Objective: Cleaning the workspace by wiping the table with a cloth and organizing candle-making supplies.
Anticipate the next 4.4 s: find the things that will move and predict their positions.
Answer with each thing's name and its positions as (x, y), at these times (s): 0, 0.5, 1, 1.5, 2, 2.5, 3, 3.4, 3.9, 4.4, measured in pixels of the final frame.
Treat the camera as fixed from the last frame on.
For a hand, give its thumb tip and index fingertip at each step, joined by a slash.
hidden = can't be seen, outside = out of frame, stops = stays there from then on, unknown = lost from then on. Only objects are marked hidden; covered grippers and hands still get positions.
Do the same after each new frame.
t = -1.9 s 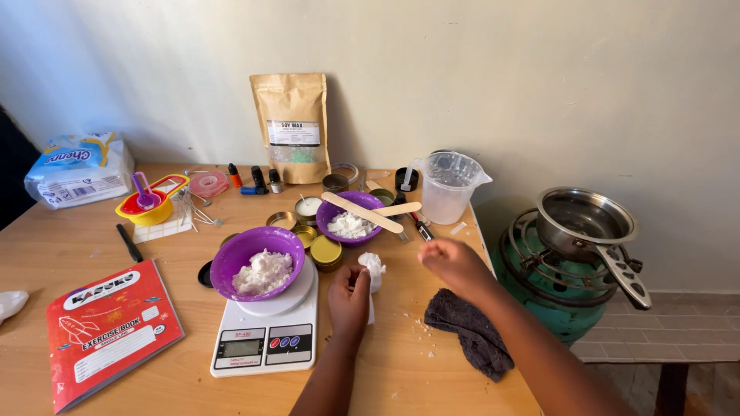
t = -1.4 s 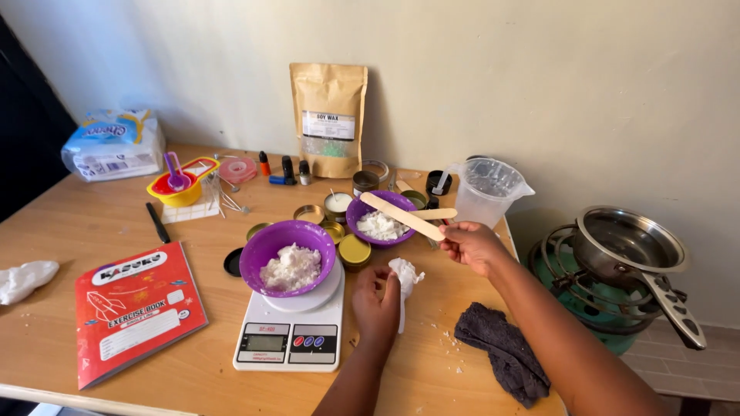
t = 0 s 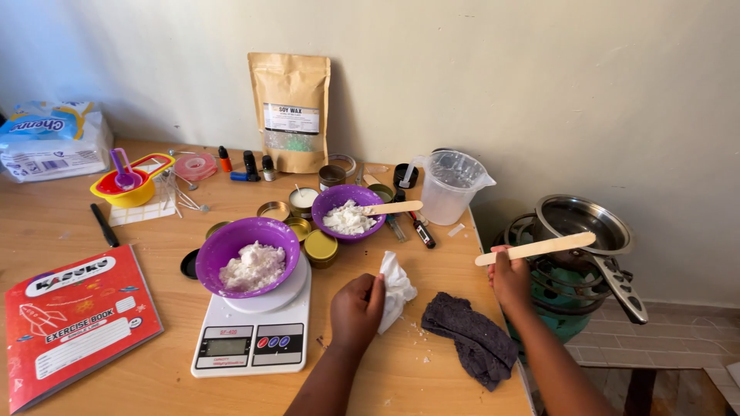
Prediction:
wooden craft stick: (535, 248) (529, 245) (526, 246) (532, 250) (523, 246) (530, 239) (511, 218) (512, 220) (507, 239) (500, 239)
left hand: (379, 278)/(370, 304) (358, 268)/(368, 285) (357, 266)/(366, 282) (356, 266)/(364, 281) (355, 266)/(364, 282) (354, 266)/(364, 282) (355, 267)/(362, 283) (356, 267)/(363, 283) (352, 267)/(360, 283) (348, 269)/(358, 285)
right hand: (500, 250)/(490, 253) (496, 253)/(485, 255) (491, 252)/(483, 253) (496, 254)/(486, 256) (489, 252)/(480, 254) (496, 240)/(486, 239) (481, 224)/(472, 227) (483, 227)/(475, 230) (481, 250)/(471, 256) (479, 252)/(473, 261)

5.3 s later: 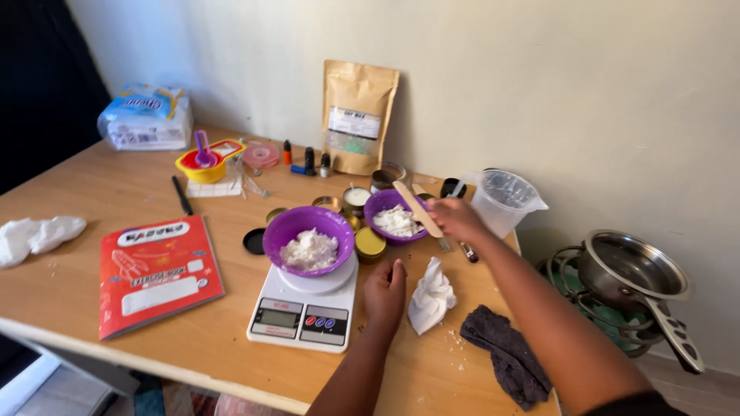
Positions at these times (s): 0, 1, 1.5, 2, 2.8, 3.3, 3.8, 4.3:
crumpled white tissue: (431, 297) (431, 297) (431, 297) (431, 297) (426, 289) (406, 292) (406, 291) (399, 288)
dark grey cloth: (506, 354) (544, 269) (517, 278) (532, 277) (540, 384) (515, 352) (489, 349) (495, 304)
left hand: (398, 261)/(404, 276) (403, 265)/(408, 280) (405, 263)/(409, 279) (405, 264)/(409, 279) (420, 276)/(426, 273) (404, 270)/(411, 279) (404, 269)/(409, 279) (397, 267)/(400, 277)
right hand: (429, 203)/(430, 203) (543, 277)/(551, 248) (523, 285)/(513, 262) (529, 283)/(533, 262) (542, 395)/(557, 370) (525, 353)/(520, 329) (498, 361)/(501, 327) (506, 321)/(510, 297)

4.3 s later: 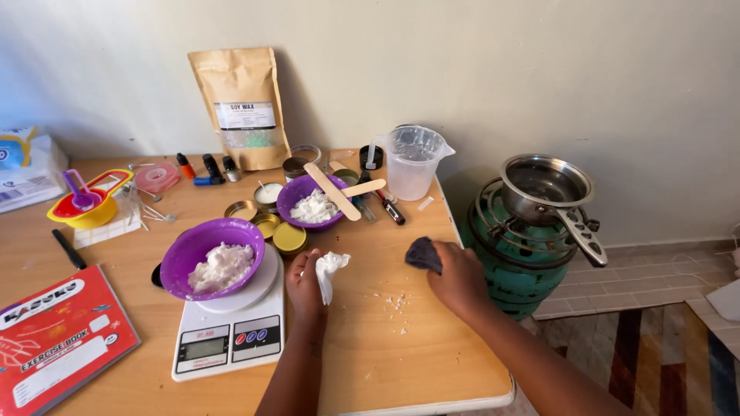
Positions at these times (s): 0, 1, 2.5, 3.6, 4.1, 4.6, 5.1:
crumpled white tissue: (328, 272) (309, 273) (300, 288) (309, 280) stops
dark grey cloth: (424, 257) (342, 277) (386, 306) (418, 319) (426, 343) (398, 403) (397, 315)
left hand: (317, 253)/(322, 262) (296, 254)/(303, 261) (281, 260)/(314, 262) (294, 256)/(317, 260) (300, 254)/(320, 259) (303, 253)/(308, 264) (297, 255)/(311, 263)
right hand: (433, 271)/(432, 247) (358, 279)/(329, 267) (410, 306)/(366, 303) (424, 324)/(404, 289) (433, 360)/(435, 315) outside (402, 326)/(376, 297)

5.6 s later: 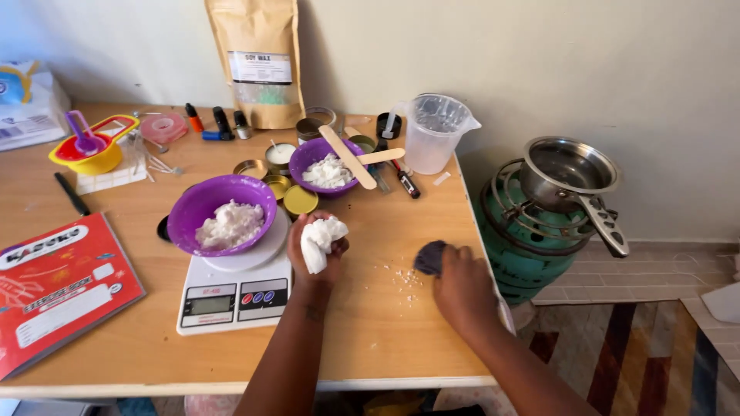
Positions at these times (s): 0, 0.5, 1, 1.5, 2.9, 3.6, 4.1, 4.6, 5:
crumpled white tissue: (320, 240) (318, 241) (317, 241) (320, 243) (302, 241) (304, 242) stops
dark grey cloth: (431, 260) (448, 229) (425, 247) (421, 283) (395, 234) (440, 220) (464, 236) (372, 218) (360, 245)
left hand: (301, 214)/(326, 218) (299, 216)/(324, 220) (297, 216)/(321, 220) (305, 219)/(318, 227) (278, 220)/(305, 220) (284, 222)/(309, 221) stops
right hand: (442, 278)/(449, 258) (453, 234)/(453, 219) (422, 244)/(416, 221) (433, 302)/(437, 271) (401, 239)/(379, 220) (442, 225)/(435, 208) (465, 232)/(457, 208) (380, 230)/(373, 205) (381, 249)/(350, 240)

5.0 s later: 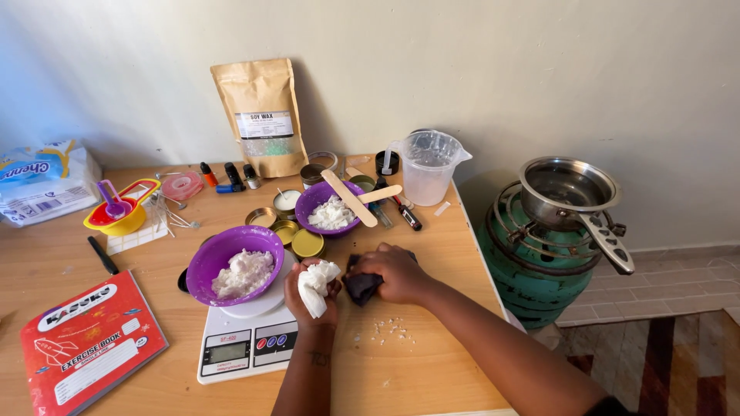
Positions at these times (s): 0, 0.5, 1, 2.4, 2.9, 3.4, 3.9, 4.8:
crumpled white tissue: (316, 284) (328, 288) (333, 287) stops
dark grey cloth: (363, 282) (388, 281) (376, 263) (422, 318) (384, 250) (416, 321) (446, 242) (467, 347)
left hand: (295, 266)/(319, 264) (311, 267)/(329, 268) (316, 265)/(333, 267) (317, 267)/(332, 269) (323, 263)/(337, 269) (320, 266)/(335, 270) (320, 265)/(334, 271) (319, 268)/(328, 270)
right hand: (384, 285)/(354, 278) (404, 291)/(384, 269) (395, 273)/(378, 248) (446, 330)/(410, 312) (399, 255)/(382, 240) (442, 332)/(412, 314) (458, 253)/(448, 229) (486, 370)/(464, 323)

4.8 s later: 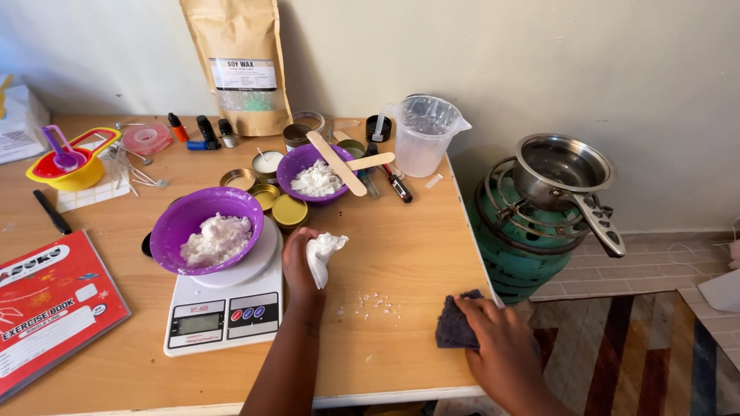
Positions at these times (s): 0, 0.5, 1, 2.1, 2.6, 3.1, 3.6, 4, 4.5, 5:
crumpled white tissue: (323, 254) (324, 255) (319, 255) (312, 255) (309, 251) (307, 248) (307, 246) (305, 247) (311, 247) (301, 251)
dark grey cloth: (457, 322) (430, 225) (423, 206) (420, 214) (420, 245) (439, 257) (426, 185) (446, 254) (448, 330) (456, 305)
left hand: (306, 236)/(316, 238) (306, 232)/(320, 239) (302, 229)/(315, 236) (325, 225)/(330, 248) (308, 227)/(319, 250) (318, 228)/(322, 246) (318, 227)/(321, 245) (317, 227)/(320, 245) (322, 227)/(317, 251) (312, 229)/(311, 252)
right hand: (474, 345)/(455, 298) (440, 237)/(435, 216) (431, 216)/(429, 196) (426, 223)/(427, 205) (427, 257)/(419, 234) (443, 273)/(438, 240) (430, 193)/(432, 181) (453, 262)/(444, 248) (458, 356)/(465, 317) (448, 281)/(445, 271)

